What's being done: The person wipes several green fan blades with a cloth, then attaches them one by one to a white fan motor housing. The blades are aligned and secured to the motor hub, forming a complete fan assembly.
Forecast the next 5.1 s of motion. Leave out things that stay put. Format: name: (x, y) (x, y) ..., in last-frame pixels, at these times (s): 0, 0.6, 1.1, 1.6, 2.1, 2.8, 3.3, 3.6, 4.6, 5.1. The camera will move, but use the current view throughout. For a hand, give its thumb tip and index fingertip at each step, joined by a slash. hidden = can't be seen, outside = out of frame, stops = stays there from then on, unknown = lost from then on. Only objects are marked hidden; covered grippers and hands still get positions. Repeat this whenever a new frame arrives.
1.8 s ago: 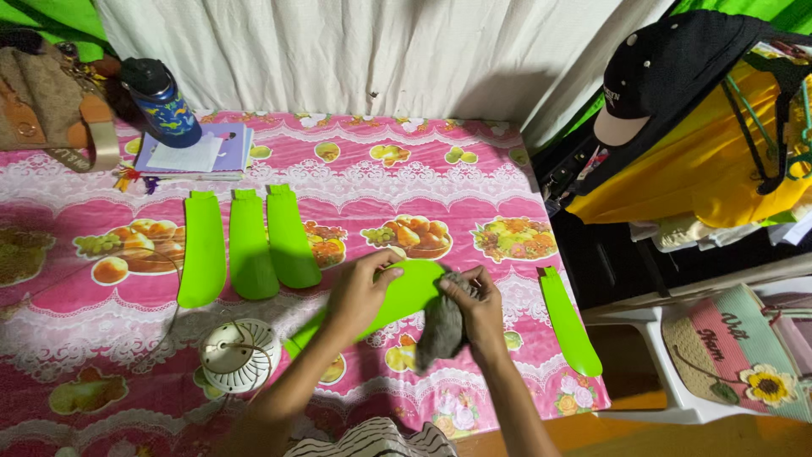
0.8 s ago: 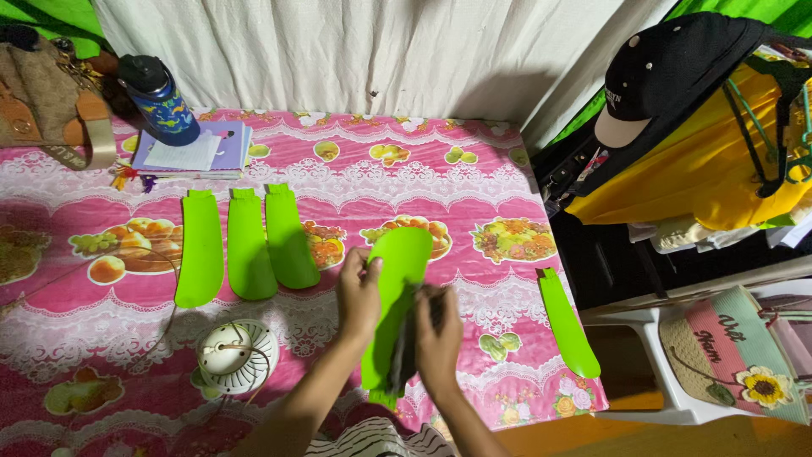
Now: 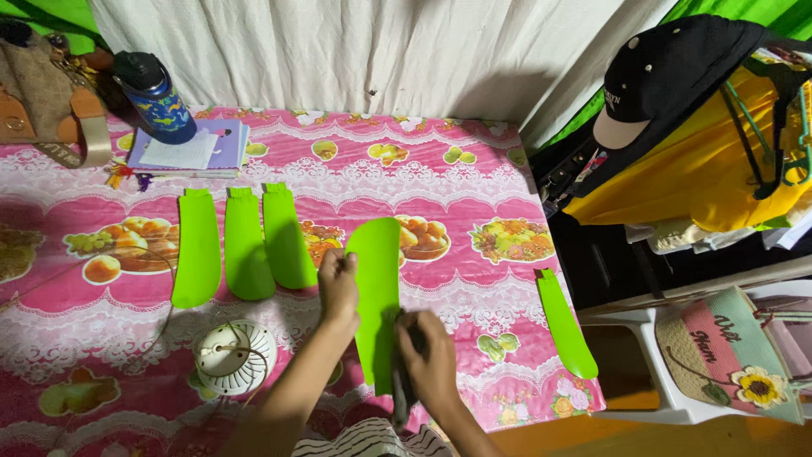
green fan blade: (376, 302) (392, 324) (374, 308) (391, 303) (355, 323) (396, 309) (373, 289) (360, 279) (336, 247) (347, 243)
dark gray cloth: (405, 368) (421, 281) (401, 354) (449, 297) (442, 321) (411, 339) (407, 368) (408, 359) (426, 317) (418, 329)
left hand: (354, 252)/(355, 259) (374, 269)/(376, 274) (354, 259)/(356, 264) (396, 266)/(394, 254) (400, 288)/(403, 276) (383, 261)/(382, 264) (345, 242)/(346, 248) (324, 239)/(325, 240) (385, 277)/(389, 276) (397, 285)/(401, 284)
right hand: (401, 330)/(405, 327) (422, 237)/(432, 240) (396, 311)/(404, 308) (445, 261)/(453, 256) (421, 292)/(428, 280) (423, 293)/(428, 297) (391, 326)/(403, 323) (395, 326)/(407, 317) (450, 288)/(450, 285) (425, 294)/(434, 288)

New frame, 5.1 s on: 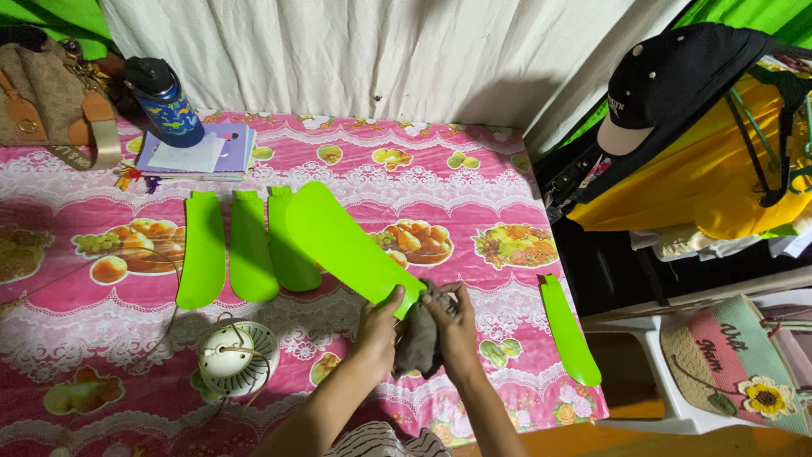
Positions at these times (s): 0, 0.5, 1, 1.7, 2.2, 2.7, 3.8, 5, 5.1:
green fan blade: (350, 246) (338, 254) (359, 256) (397, 248) (425, 301) (430, 321) (402, 336) (399, 349) (396, 343)
dark gray cloth: (420, 333) (420, 295) (432, 312) (430, 329) (457, 308) (475, 310) (452, 341) (430, 306) (434, 310)
left hand: (400, 289)/(403, 287) (390, 276)/(397, 274) (399, 292)/(402, 289) (411, 291)/(400, 265) (414, 342)/(415, 291) (409, 357)/(412, 311) (380, 277)/(365, 241) (407, 296)/(404, 266) (405, 305)/(410, 272)
right hand: (427, 298)/(436, 291) (402, 310)/(430, 263) (427, 293)/(439, 279) (412, 316)/(418, 295) (447, 286)/(441, 285) (473, 281)/(471, 274) (428, 350)/(420, 325) (423, 290)/(420, 273) (421, 290)/(422, 281)

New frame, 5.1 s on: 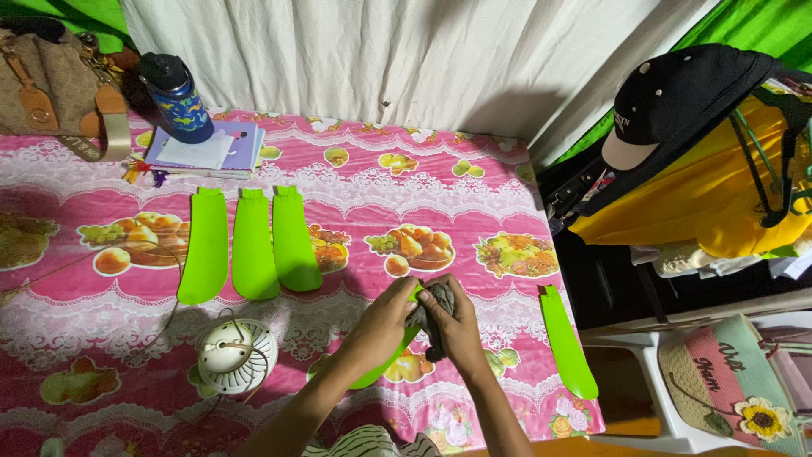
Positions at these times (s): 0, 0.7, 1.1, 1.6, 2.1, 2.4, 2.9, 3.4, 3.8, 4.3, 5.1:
green fan blade: (396, 345) (381, 326) (380, 270) (344, 234) (340, 230) (336, 229) stops
green fan blade: (567, 344) (567, 344) (567, 344) (567, 344) (567, 344) (567, 344) (553, 336) (540, 333) (538, 332) (449, 341) (333, 354)
dark gray cloth: (434, 315) (412, 360) (393, 317) (413, 304) (428, 308) (451, 298) (546, 340) (530, 333) (532, 331) (468, 346) (331, 336)
left hand: (405, 308)/(411, 276) (372, 258)/(375, 260) (364, 248)/(382, 252) (332, 228)/(335, 220) (330, 227)/(326, 220) (336, 235)/(320, 220) (431, 265)/(436, 243) (479, 295)/(477, 277) (477, 314)/(475, 298) (444, 297)/(440, 289) (310, 324)/(309, 300)
right hand: (422, 294)/(423, 285) (398, 348)/(402, 334) (389, 285)/(378, 286) (413, 271)/(406, 278) (432, 277)/(424, 283) (452, 271)/(449, 271) (540, 316)/(566, 306) (522, 324)/(550, 314) (527, 321)/(553, 315) (462, 328)/(464, 319) (333, 322)/(368, 297)

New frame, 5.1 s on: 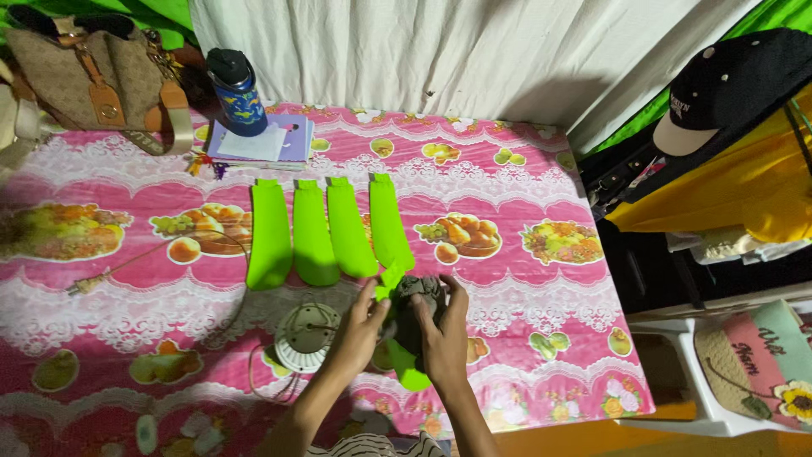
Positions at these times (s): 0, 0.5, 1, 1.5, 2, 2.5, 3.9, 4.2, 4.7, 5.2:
green fan blade: (400, 330) (391, 349) (411, 339) (454, 339) (504, 347) (505, 340) (425, 352) (421, 334) (428, 331) (463, 326)
dark gray cloth: (415, 308) (398, 310) (414, 311) (464, 308) (501, 303) (509, 302) (430, 330) (425, 325) (445, 317) (464, 323)
left hand: (385, 301)/(377, 280) (364, 306)/(371, 295) (388, 300)/(389, 286) (432, 293)/(430, 281) (464, 309)/(472, 286) (471, 302)/(473, 287) (411, 315)/(416, 296) (410, 315)/(409, 296) (419, 316)/(425, 295) (447, 305)/(450, 290)
right hand: (417, 295)/(445, 272) (401, 291)/(414, 279) (419, 294)/(433, 274) (468, 290)/(475, 282) (504, 287)/(511, 282) (514, 278)/(513, 275) (435, 307)/(441, 298) (434, 298)/(440, 289) (450, 296)/(452, 291) (468, 309)/(474, 298)

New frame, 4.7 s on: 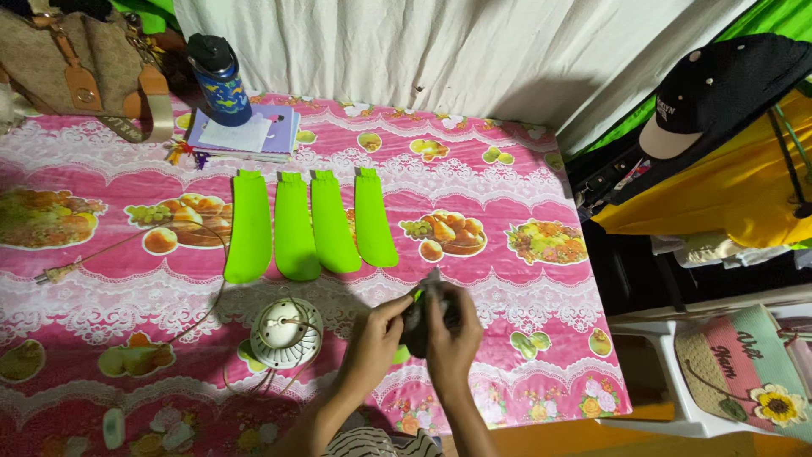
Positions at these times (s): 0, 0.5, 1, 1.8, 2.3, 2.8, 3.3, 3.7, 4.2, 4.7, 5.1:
green fan blade: (406, 330) (439, 327) (461, 317) (449, 310) (446, 319) (400, 333) (390, 323) (395, 325) (419, 320) (453, 301) (478, 312)
dark gray cloth: (425, 317) (443, 324) (471, 311) (456, 317) (430, 325) (415, 327) (396, 329) (401, 335) (428, 343) (444, 344) (439, 322)
left hand: (399, 315)/(407, 294) (428, 305)/(432, 290) (450, 300)/(458, 281) (439, 297)/(437, 279) (416, 294)/(422, 290) (370, 297)/(375, 297) (370, 299)/(372, 298) (373, 299)/(375, 301) (388, 292)/(391, 292) (398, 288)/(387, 277) (416, 287)/(418, 286)
right hand: (430, 296)/(433, 291) (448, 310)/(454, 299) (472, 306)/(473, 292) (461, 297)/(465, 288) (426, 319)/(430, 300) (417, 311)/(421, 299) (403, 303)/(407, 286) (403, 316)/(405, 293) (433, 323)/(433, 299) (444, 332)/(444, 303) (439, 325)/(441, 297)

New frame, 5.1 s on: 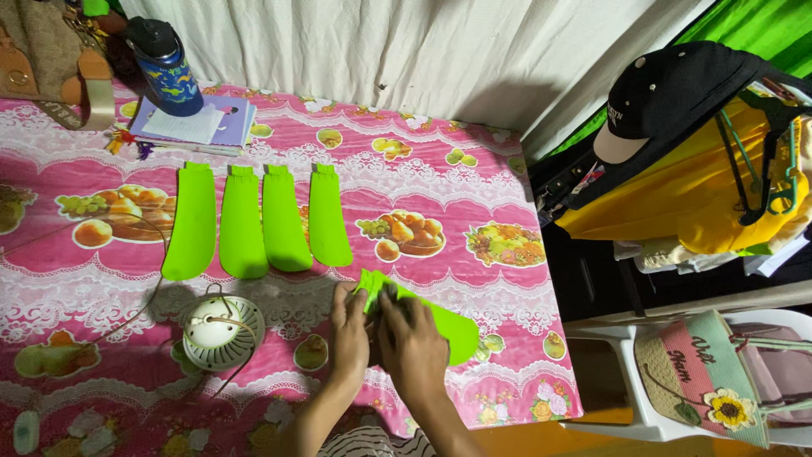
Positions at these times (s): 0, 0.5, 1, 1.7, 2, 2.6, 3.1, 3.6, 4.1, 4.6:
green fan blade: (424, 315) (404, 317) (358, 315) (347, 315) (352, 324) (382, 317) (399, 311) (401, 311) (372, 297) (344, 312)
dark gray cloth: (383, 324) (372, 329) (341, 332) (312, 347) (368, 352) (399, 339) (430, 340) (432, 348) (403, 352) (373, 356)
left hand: (362, 288)/(365, 287) (347, 294)/(352, 295) (303, 297)/(306, 289) (285, 291)/(279, 280) (296, 292)/(301, 286) (334, 286)/(336, 282) (343, 282)/(346, 280) (344, 281)/(346, 279) (308, 276)/(309, 273) (291, 275)/(295, 268)
right hand: (383, 327)/(386, 299) (377, 314)/(379, 291) (348, 316)/(351, 293) (320, 342)/(322, 310) (377, 329)/(381, 309) (405, 315)/(410, 293) (436, 316)/(439, 298) (435, 330)/(437, 307) (402, 340)/(406, 308) (370, 336)/(381, 303)

